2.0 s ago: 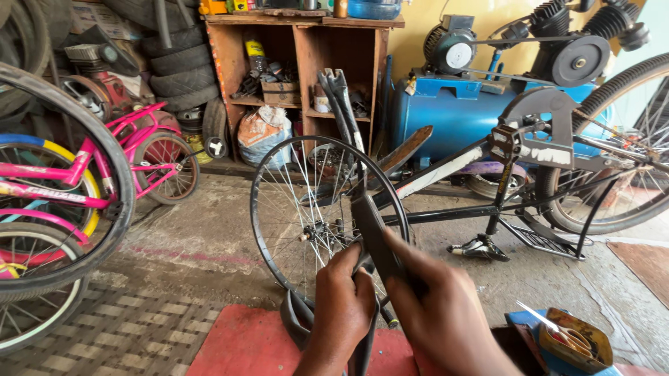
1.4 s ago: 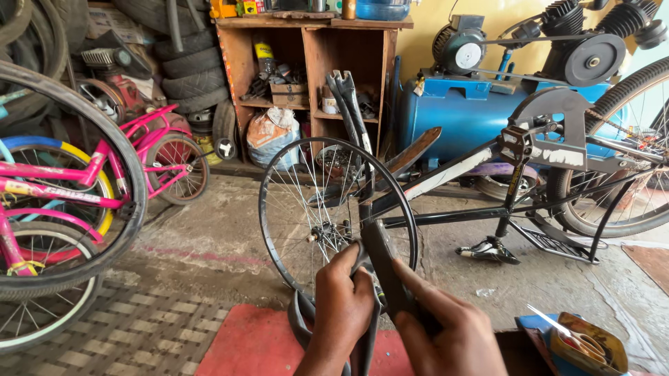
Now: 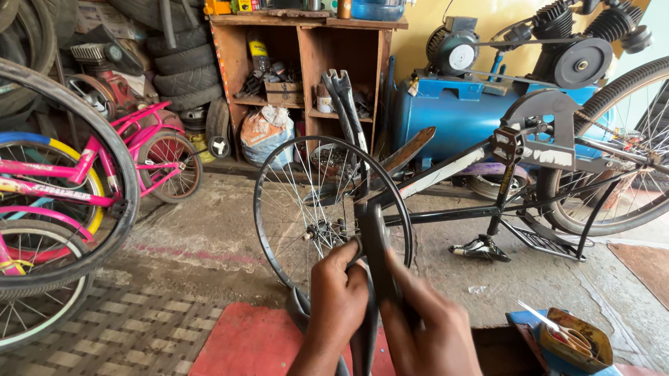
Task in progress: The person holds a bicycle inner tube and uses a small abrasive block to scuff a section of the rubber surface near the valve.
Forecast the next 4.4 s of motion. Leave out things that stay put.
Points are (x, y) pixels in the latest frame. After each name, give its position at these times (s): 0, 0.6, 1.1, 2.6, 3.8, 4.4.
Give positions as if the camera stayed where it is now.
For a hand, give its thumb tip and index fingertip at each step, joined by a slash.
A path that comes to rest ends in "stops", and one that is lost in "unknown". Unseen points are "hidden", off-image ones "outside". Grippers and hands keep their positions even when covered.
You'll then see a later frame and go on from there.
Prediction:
black rubber inner tube: (368, 298) (373, 276) (369, 264) (353, 250) (382, 281) (359, 268)
black abrasive block with red end: (385, 277) (402, 289) (396, 269) (378, 244) (416, 272) (401, 258)
left hand: (358, 265)/(373, 238) (365, 265)/(374, 242) (362, 261)/(372, 237) (347, 248)/(354, 219) (380, 287)/(390, 260) (355, 274)/(366, 250)
right hand: (390, 295)/(387, 238) (411, 304)/(412, 253) (401, 287)/(407, 233) (381, 257)/(384, 209) (420, 252)/(403, 239) (408, 280)/(406, 230)

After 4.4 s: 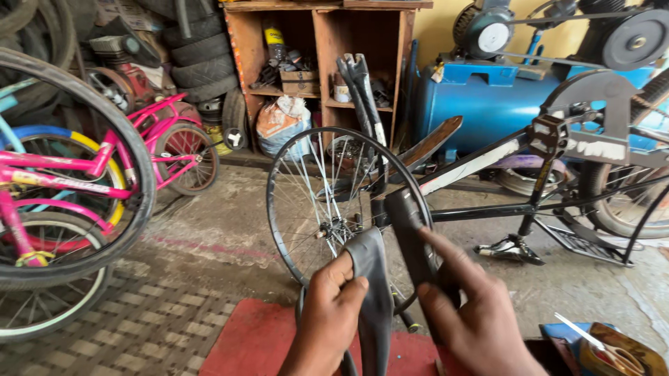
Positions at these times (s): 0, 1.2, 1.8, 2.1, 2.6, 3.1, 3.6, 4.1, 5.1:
black rubber inner tube: (372, 272) (412, 296) (399, 289) (394, 275) (470, 276) (431, 266) (426, 284) (403, 272) (372, 262)
black abrasive block with red end: (420, 263) (441, 245) (425, 257) (475, 269) (564, 283) (537, 272) (447, 251) (436, 235) (402, 256)
left hand: (368, 279)/(381, 252) (399, 312)/(403, 282) (389, 306)/(400, 279) (407, 284)/(407, 267) (482, 283)/(476, 281) (438, 272)/(436, 256) (418, 298)/(432, 267) (395, 292)/(404, 255) (368, 267)/(373, 237)
right hand: (428, 289)/(428, 232) (440, 258)/(449, 203) (429, 271)/(439, 220) (476, 255)/(490, 210) (567, 269)/(582, 219) (543, 259)/(538, 228) (456, 235)/(437, 240) (444, 219)/(433, 213) (400, 273)/(409, 226)

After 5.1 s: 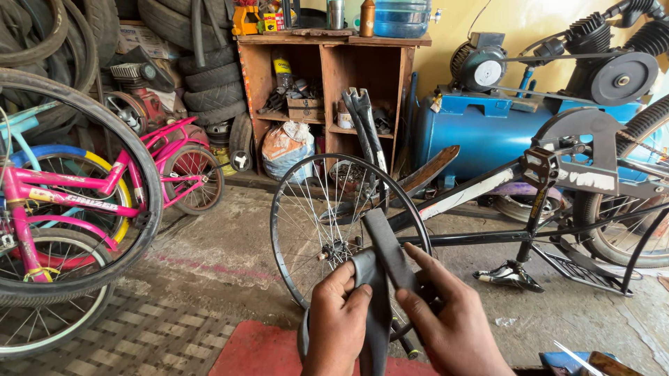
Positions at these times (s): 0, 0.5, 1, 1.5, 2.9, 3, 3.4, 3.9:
black rubber inner tube: (373, 282) (371, 309) (388, 284) (374, 276) (397, 292) (384, 306) (405, 295) (406, 291)
black abrasive block with red end: (401, 277) (379, 285) (444, 277) (431, 282) (430, 269) (403, 299) (431, 266) (435, 265)
left hand: (369, 287)/(374, 259) (364, 287)/(377, 277) (381, 293)/(391, 271) (369, 290)/(373, 264) (386, 300)/(399, 275) (378, 293)/(391, 273) (390, 304)/(402, 278) (392, 307)/(402, 274)
right hand: (399, 294)/(409, 248) (389, 310)/(389, 261) (463, 266)/(437, 235) (426, 272)/(413, 256) (422, 278)/(424, 234) (406, 311)/(405, 261) (425, 264)/(431, 222) (428, 265)/(434, 223)

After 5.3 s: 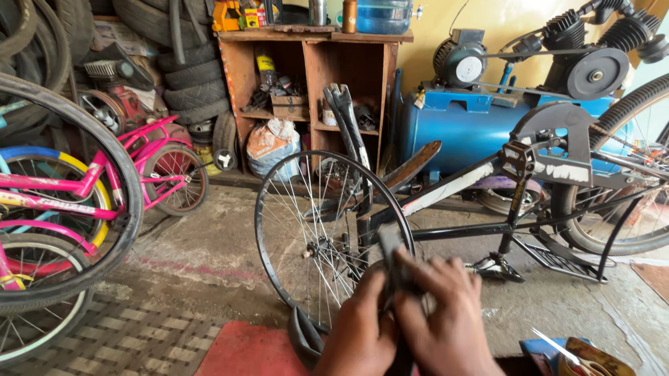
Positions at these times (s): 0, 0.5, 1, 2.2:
black rubber inner tube: (389, 303) (385, 302) (366, 278) (452, 315)
black abrasive block with red end: (400, 280) (405, 276) (413, 287) (500, 375)
left hand: (385, 320)/(389, 270) (380, 317)/(386, 268) (363, 293)/(367, 268) (465, 326)/(461, 301)
right hand: (407, 292)/(405, 250) (407, 286)/(407, 245) (409, 293)/(411, 245) outside/(508, 370)

